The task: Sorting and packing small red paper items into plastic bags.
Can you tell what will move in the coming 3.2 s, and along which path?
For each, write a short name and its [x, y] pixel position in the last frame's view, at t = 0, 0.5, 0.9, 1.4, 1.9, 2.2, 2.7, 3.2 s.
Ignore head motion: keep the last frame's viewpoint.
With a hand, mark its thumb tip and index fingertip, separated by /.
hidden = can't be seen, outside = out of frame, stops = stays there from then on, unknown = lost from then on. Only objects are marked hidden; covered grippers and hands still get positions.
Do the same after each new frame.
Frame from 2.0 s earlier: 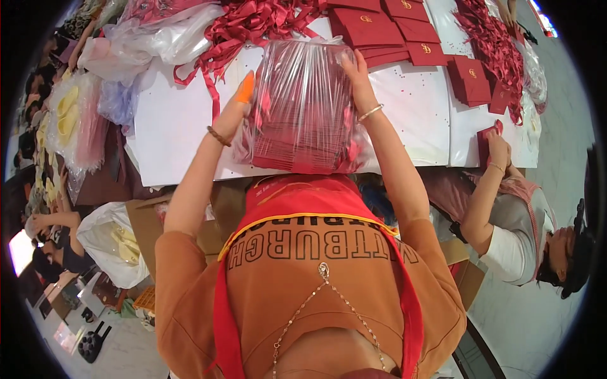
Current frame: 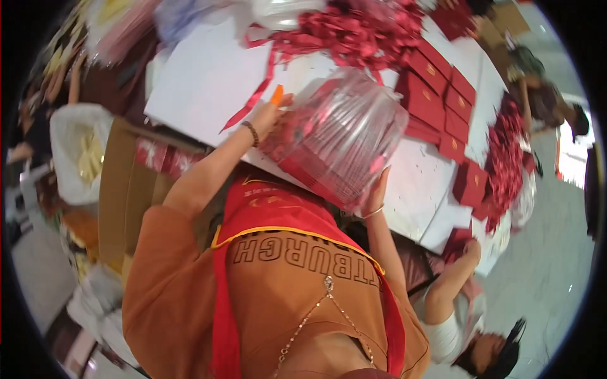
clear plastic bag of red paper items: [337, 137] [343, 142] [357, 133] [351, 132] [343, 148] [342, 147] [354, 145] [370, 142]
left hand: [282, 90]/[293, 101] [309, 110]/[314, 100] [318, 67]/[336, 63] [320, 85]/[331, 79] [309, 99]/[315, 92] [304, 104]/[309, 97] [295, 65]/[296, 52] [333, 72]/[342, 62]
right hand: [388, 168]/[372, 154] [393, 164]/[382, 152] [404, 147]/[396, 137] [395, 138]/[389, 127] [389, 143]/[386, 131] [391, 142]/[389, 130] unknown

